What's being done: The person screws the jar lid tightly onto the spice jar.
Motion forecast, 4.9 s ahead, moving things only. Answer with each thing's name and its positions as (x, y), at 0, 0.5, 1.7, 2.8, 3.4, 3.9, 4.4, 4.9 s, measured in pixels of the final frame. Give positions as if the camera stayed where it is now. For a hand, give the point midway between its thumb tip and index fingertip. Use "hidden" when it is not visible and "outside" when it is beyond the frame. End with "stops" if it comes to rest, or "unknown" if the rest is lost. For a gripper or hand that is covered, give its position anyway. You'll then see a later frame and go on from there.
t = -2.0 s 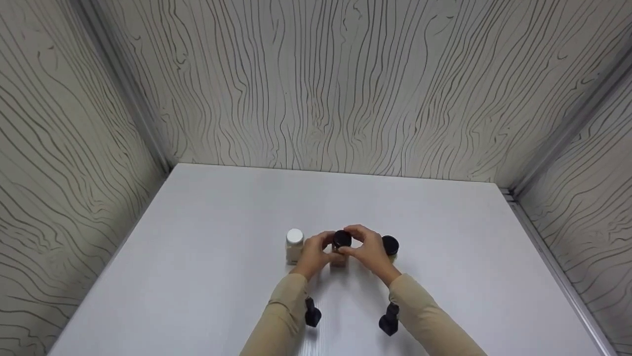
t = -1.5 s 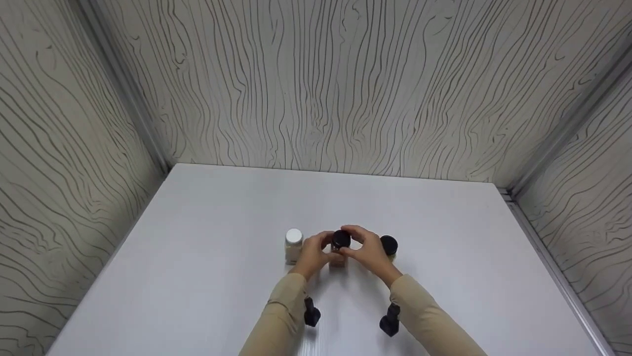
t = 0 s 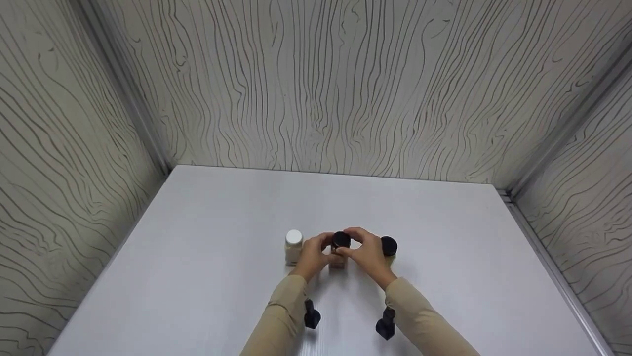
left hand: (349, 254) (348, 254) (348, 254) (342, 253) (330, 263) (317, 269) (306, 269) (296, 265)
right hand: (348, 249) (346, 248) (347, 248) (352, 245) (348, 252) (338, 260) (329, 267) (323, 273)

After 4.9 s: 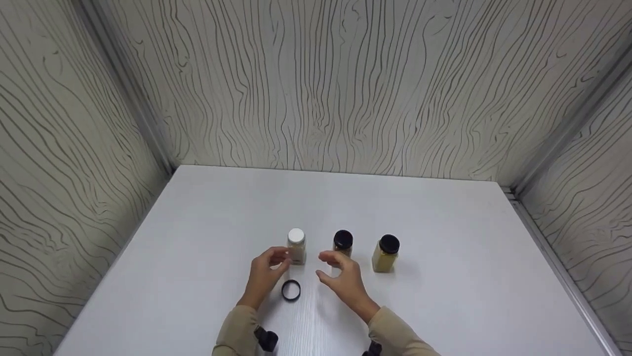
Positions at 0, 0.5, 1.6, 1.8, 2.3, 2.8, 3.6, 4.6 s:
left hand: (298, 263) (294, 260) (303, 249) stops
right hand: (325, 271) (318, 278) (307, 294) (305, 295) (302, 298) (300, 300) (299, 299) (299, 294)

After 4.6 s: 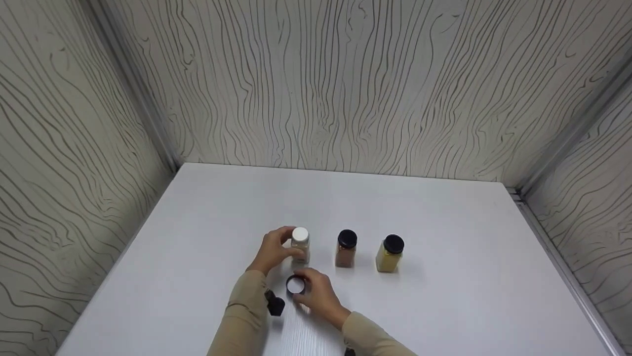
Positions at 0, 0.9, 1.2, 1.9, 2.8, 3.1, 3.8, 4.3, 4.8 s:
black jar lid: (296, 285) (297, 278) (299, 276) (300, 277) (300, 275) (301, 271) (301, 266) (304, 263) (306, 259)
right hand: (303, 293) (302, 285) (304, 284) (304, 287) (305, 283) (307, 280) (306, 274) (307, 270) (310, 267)

